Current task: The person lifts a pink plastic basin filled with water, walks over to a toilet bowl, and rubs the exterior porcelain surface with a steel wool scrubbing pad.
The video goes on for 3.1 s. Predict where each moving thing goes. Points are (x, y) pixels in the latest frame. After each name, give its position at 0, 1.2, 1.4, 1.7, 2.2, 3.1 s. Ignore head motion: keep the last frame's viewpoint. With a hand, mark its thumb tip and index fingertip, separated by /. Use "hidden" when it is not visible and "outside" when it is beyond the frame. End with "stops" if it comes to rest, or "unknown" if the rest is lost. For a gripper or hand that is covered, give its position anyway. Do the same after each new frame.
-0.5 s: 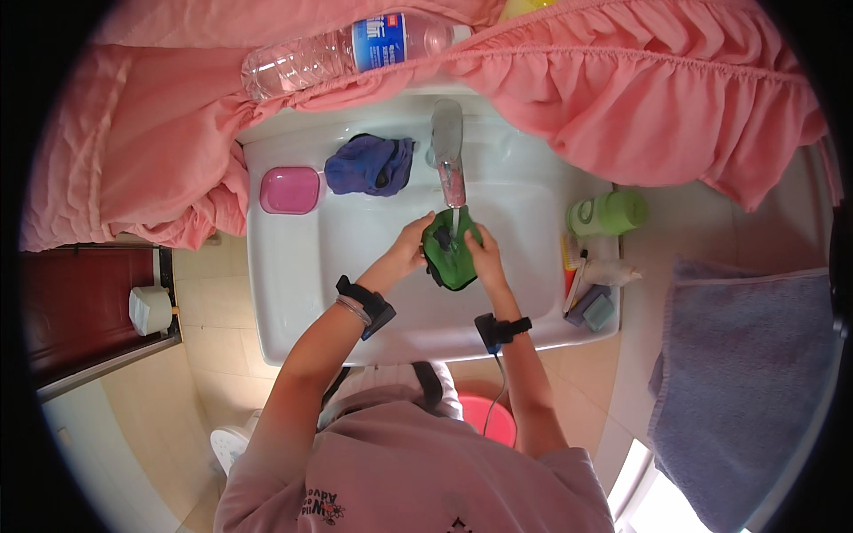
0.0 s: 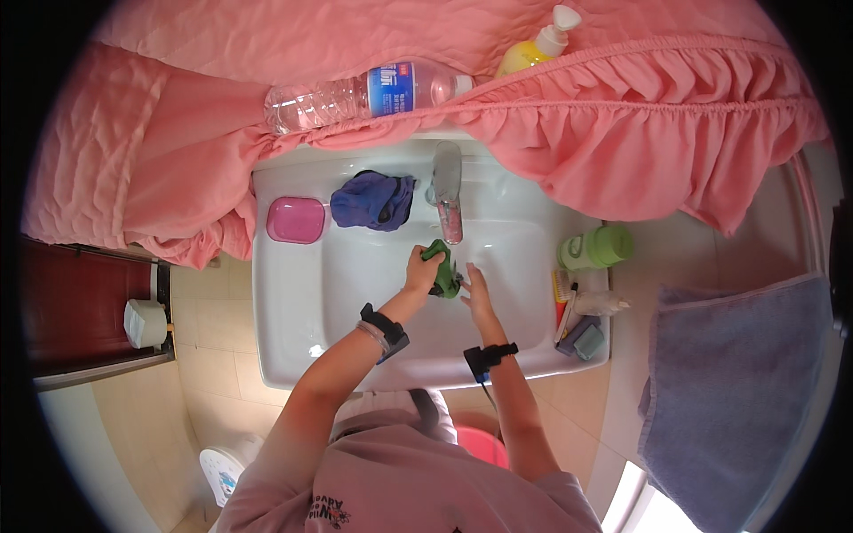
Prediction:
green cloth with black trim: (441, 268) (394, 308) (390, 307) (387, 307) (343, 316) (376, 349)
chrome faucet handle: (448, 169) (448, 169) (448, 169) (448, 169) (435, 176) (414, 223)
left hand: (438, 253)/(429, 254) (392, 281)/(380, 294) (386, 279)/(375, 293) (379, 278)/(370, 294) (346, 300)/(326, 300) (372, 363)/(375, 350)
right hand: (469, 265)/(463, 266) (406, 276)/(401, 289) (402, 276)/(400, 291) (394, 275)/(393, 293) (428, 247)/(443, 220) (379, 356)/(374, 317)

